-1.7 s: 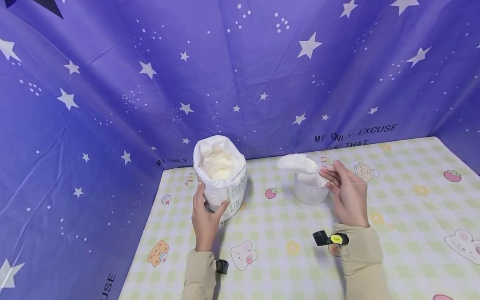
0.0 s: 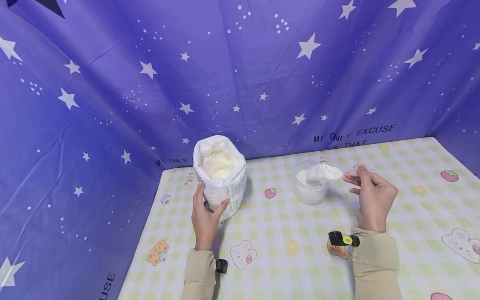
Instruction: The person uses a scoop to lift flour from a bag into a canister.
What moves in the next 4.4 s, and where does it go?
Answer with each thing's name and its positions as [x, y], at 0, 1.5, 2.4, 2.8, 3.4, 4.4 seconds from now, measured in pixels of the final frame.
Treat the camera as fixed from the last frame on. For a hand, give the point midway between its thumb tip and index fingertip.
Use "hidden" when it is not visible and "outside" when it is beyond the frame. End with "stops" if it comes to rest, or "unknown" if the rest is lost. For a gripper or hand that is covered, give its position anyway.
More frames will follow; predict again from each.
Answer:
translucent plastic scoop: [331, 173] [330, 173] [328, 171] [327, 169] [332, 162] [294, 146]
right hand: [363, 165] [355, 156] [350, 153] [349, 151] [355, 147] [313, 132]

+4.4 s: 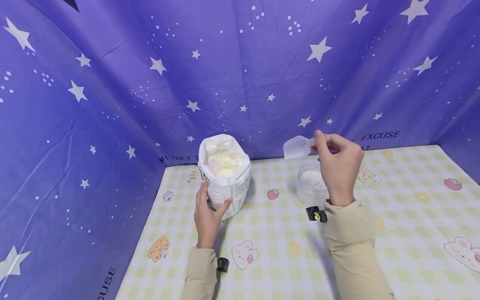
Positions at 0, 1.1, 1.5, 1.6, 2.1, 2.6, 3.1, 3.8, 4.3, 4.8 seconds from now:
translucent plastic scoop: [302, 148] [239, 148] [232, 150] [230, 152] [224, 155] [218, 160] [224, 165] [230, 165] [234, 163] [242, 160]
right hand: [322, 135] [253, 140] [243, 144] [242, 144] [233, 147] [229, 155] [236, 158] [252, 151] [260, 150] [270, 150]

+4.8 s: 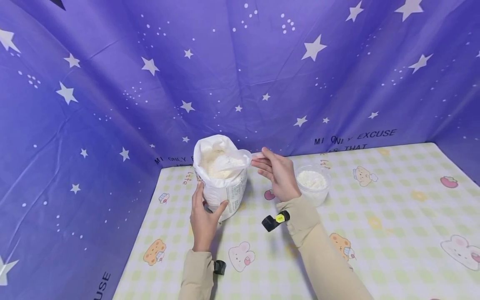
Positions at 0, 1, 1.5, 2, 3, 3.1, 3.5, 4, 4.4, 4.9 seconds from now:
translucent plastic scoop: [237, 161] [278, 165] [299, 168] [318, 169] [325, 175] [324, 175] [323, 173] [324, 170] [329, 166] [327, 156]
right hand: [266, 151] [311, 161] [335, 163] [354, 165] [354, 163] [352, 162] [347, 158] [347, 154] [352, 151] [349, 142]

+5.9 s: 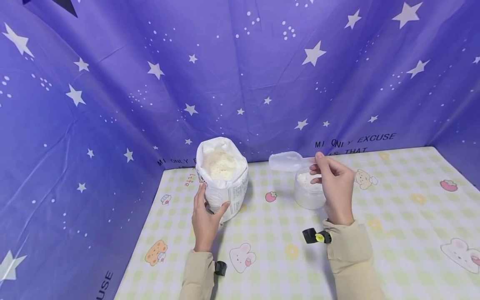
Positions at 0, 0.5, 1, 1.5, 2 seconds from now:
translucent plastic scoop: [291, 163] [280, 170] [278, 175] [280, 187] [276, 200]
left hand: [222, 194] [222, 193] [221, 194] [220, 199] [230, 209]
right hand: [320, 157] [310, 173] [303, 183] [298, 195] [294, 207]

